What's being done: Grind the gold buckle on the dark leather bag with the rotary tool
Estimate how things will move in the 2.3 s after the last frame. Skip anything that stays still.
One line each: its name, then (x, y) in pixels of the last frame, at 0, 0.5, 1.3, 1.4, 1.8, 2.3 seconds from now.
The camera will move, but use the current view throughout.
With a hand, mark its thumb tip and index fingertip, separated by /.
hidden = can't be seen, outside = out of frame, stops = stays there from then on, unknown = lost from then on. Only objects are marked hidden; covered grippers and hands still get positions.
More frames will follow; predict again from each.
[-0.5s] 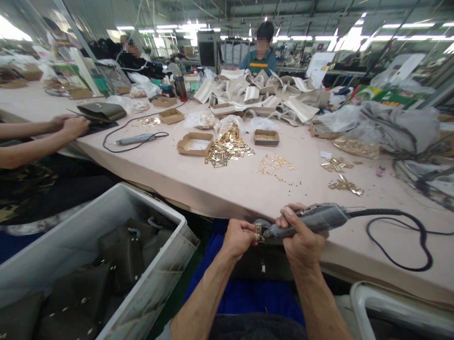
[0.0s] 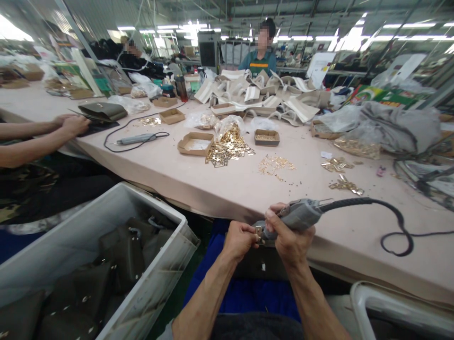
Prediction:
grey corded rotary tool: (295, 218) (281, 224) (344, 224) (364, 229) (420, 239) hidden
dark leather bag with gold buckle: (264, 261) (263, 263) (266, 258) (267, 257) (272, 259) outside
left hand: (260, 238)/(261, 237) (262, 235)/(260, 242) (262, 236)/(261, 238) (263, 239)/(262, 237) (268, 243)/(268, 238) outside/(420, 316)
right hand: (269, 212)/(273, 209) (249, 231)/(252, 226) (317, 228)/(309, 216) (335, 227)/(326, 217) (387, 225)/(378, 218) unknown

